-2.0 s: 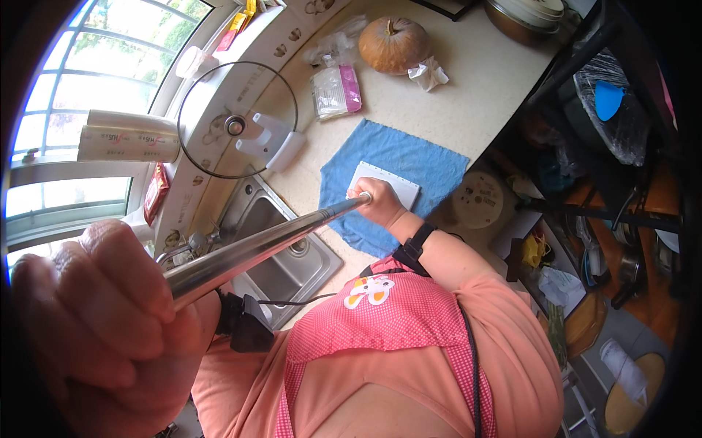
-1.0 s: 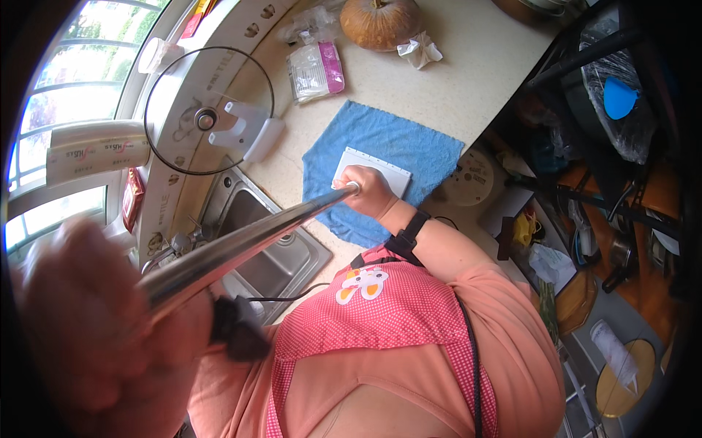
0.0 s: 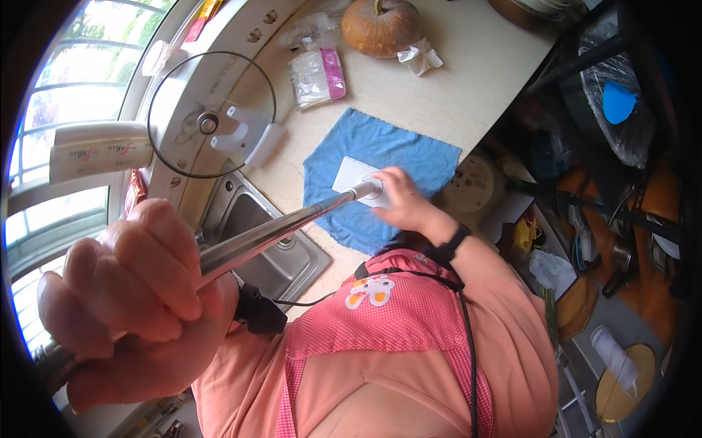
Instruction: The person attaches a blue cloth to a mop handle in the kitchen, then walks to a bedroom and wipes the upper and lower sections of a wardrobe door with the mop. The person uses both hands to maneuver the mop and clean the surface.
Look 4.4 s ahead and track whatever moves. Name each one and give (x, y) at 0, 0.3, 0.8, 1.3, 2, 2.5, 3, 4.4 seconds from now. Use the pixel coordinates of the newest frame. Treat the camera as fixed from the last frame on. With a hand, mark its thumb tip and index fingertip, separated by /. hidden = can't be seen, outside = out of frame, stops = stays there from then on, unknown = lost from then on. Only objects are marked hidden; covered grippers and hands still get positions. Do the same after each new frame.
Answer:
metal-pole mop with flat white head: (276, 230) (258, 281) (238, 330) (274, 343) outside outside hidden hidden
blue cleaning cloth: (384, 153) (384, 153) (351, 159) (385, 338) outside outside outside outside
left hand: (91, 416)/(125, 347) outside/(149, 380) (187, 379)/(199, 339) (215, 369)/(223, 356) outside (484, 424)/(473, 423) outside outside
right hand: (377, 201)/(378, 179) (427, 154)/(436, 132) (400, 171)/(402, 158) (400, 302)/(401, 299) outside outside outside outside

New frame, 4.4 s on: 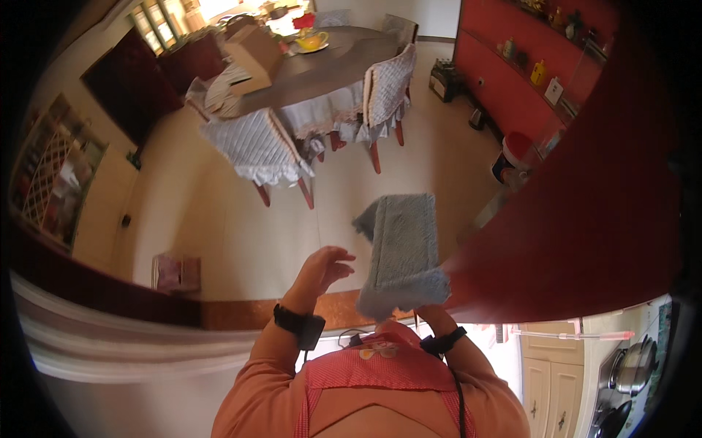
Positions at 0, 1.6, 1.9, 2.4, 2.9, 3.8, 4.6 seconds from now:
metal-pole mop with flat white head: hidden (473, 76) (472, 60) (454, 24) (425, 5) (391, 6) (391, 33)
blue cleaning cloth: (403, 252) (471, 35) (474, 31) (449, 7) outside outside (379, 17)
left hand: (331, 250)/(343, 253) (448, 20)/(452, 16) (448, 22)/(451, 18) (447, 25)/(447, 25) (426, 7)/(426, 7) (387, 2)/(387, 4) (387, 29)/(386, 31)
right hand: (404, 286)/(403, 280) (472, 61)/(471, 64) (475, 50)/(474, 53) (452, 17)/(452, 20) (426, 0)/outside (425, 36)/(426, 38) (424, 73)/(426, 75)

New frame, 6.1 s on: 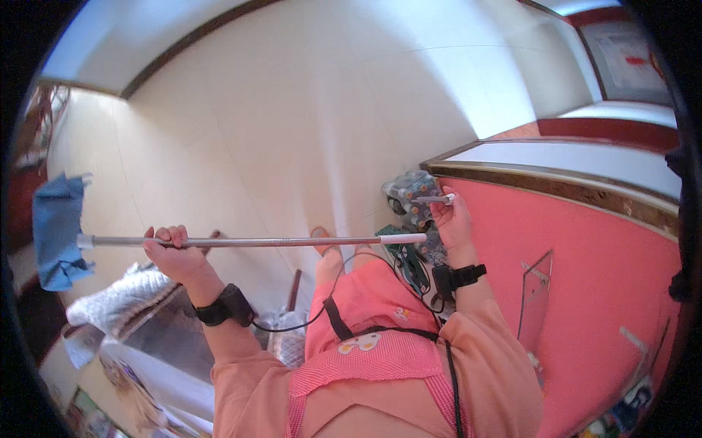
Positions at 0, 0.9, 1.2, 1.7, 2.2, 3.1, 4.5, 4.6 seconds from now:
metal-pole mop with flat white head: (241, 242) (184, 157) (184, 168) (179, 182) (179, 186) (186, 194) (199, 198) (199, 197)
blue cleaning cloth: (59, 232) (104, 206) (93, 190) (94, 175) (98, 177) (85, 183) (77, 184) (77, 181)
grey tweezers with white cap: (435, 199) (557, 139) (580, 160) (578, 219) (571, 241) (498, 216) hidden hidden
left hand: (147, 236)/(152, 228) (124, 186)/(122, 189) (115, 172)/(114, 178) (114, 171)/(112, 179) (116, 176)/(115, 182) (119, 185)/(117, 190) (113, 188)/(113, 192) (111, 187)/(111, 192)
right hand: (458, 195)/(446, 188) (599, 175)/(591, 139) (624, 188)/(618, 144) (616, 239)/(614, 203) (596, 282)/(598, 239) (503, 231)/(505, 194) (464, 212)/(468, 215) (467, 209)/(469, 212)

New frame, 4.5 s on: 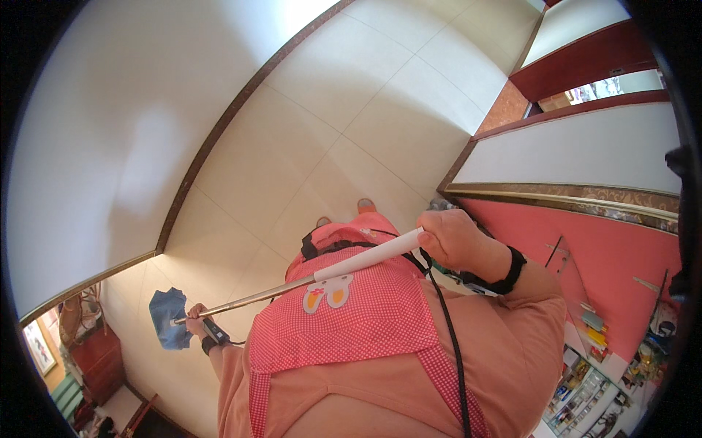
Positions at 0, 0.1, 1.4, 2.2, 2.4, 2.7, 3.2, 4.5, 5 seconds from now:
metal-pole mop with flat white head: (261, 296) (261, 295) (266, 298) (312, 173) (342, 96) (370, 23) outside outside outside
blue cleaning cloth: (169, 318) (169, 316) (162, 301) (191, 176) (208, 59) outside outside hidden hidden
left hand: (187, 311)/(188, 314) (185, 311)/(187, 315) (181, 309)/(184, 315) (242, 169)/(252, 168) (267, 85)/(282, 85) outside outside outside outside
right hand: (416, 236)/(426, 232) (415, 234)/(425, 231) (431, 190)/(401, 256) (541, 141)/(537, 140) (541, 165)/(542, 168) (474, 147)/(479, 156) (448, 77)/(453, 88) outside outside

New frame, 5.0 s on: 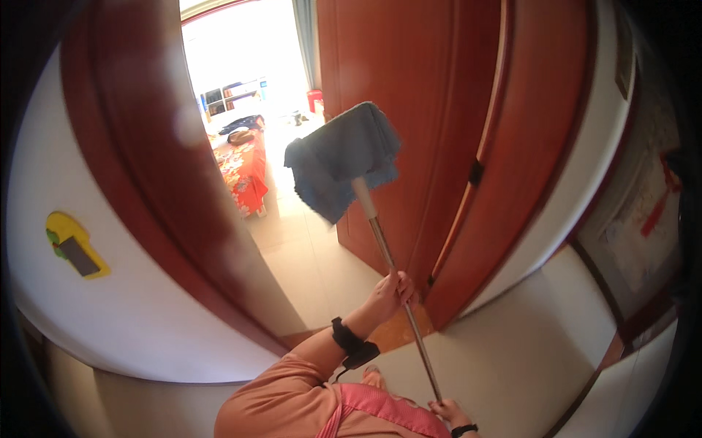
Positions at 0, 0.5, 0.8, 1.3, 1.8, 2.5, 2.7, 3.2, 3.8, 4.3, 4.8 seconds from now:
metal-pole mop with flat white head: (400, 290) (354, 195) (288, 142) (218, 120) (187, 140) (184, 315) (162, 323) (121, 328) (133, 380) (57, 369) hidden
blue cleaning cloth: (342, 157) (271, 87) (192, 59) (136, 60) (101, 82) (87, 403) hidden hidden hidden hidden hidden
left hand: (390, 267)/(401, 287) (336, 153)/(354, 163) (268, 83)/(291, 90) (196, 72)/(212, 75) (175, 101)/(185, 105) (175, 295)/(176, 291) (151, 309)/(150, 305) (100, 313)/(98, 309) (100, 351)/(98, 343) (153, 356)/(154, 379) (325, 299)/(332, 301)
right hand: (428, 404)/(430, 408) (437, 313)/(445, 317) (406, 259)/(414, 261) (342, 212)/(352, 215) (297, 194)/(294, 187) (261, 258)/(255, 257) (229, 259)/(223, 258) (188, 258)/(187, 255) (215, 298)/(211, 303) (144, 315)/(131, 320) (62, 281)/(40, 270)

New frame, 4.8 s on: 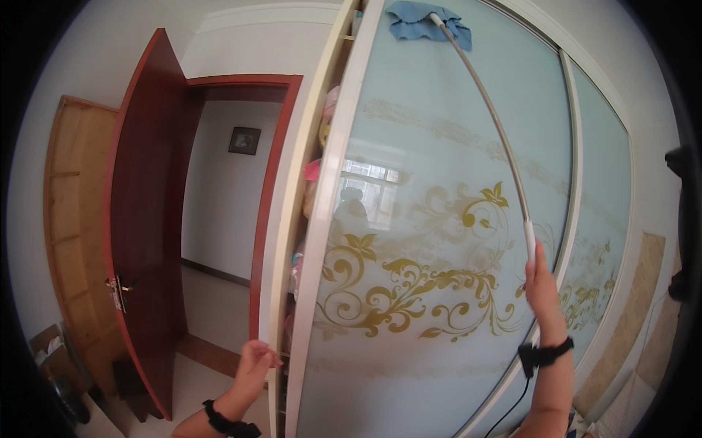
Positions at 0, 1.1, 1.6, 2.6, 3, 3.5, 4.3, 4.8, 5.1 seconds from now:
metal-pole mop with flat white head: (505, 142) (480, 109) (459, 98) (415, 32) (430, 77) (414, 69) (388, 45) (429, 58) (475, 79)
blue cleaning cloth: (428, 24) (398, 6) outside outside outside outside outside outside outside
left hand: (270, 356)/(267, 346) (272, 383)/(272, 378) (271, 397)/(271, 393) (223, 383)/(224, 382) (224, 384)/(227, 384) (229, 387)/(231, 388) (215, 383)/(216, 386) (230, 385)/(231, 388) (252, 389)/(253, 391)
right hand: (530, 265)/(538, 240) (505, 232)/(517, 207) (474, 218)/(487, 187) (442, 110)/(453, 87) (463, 203)/(477, 167) (438, 168)/(452, 136) (394, 111)/(409, 93) (446, 128)/(456, 111) (487, 150)/(496, 134)

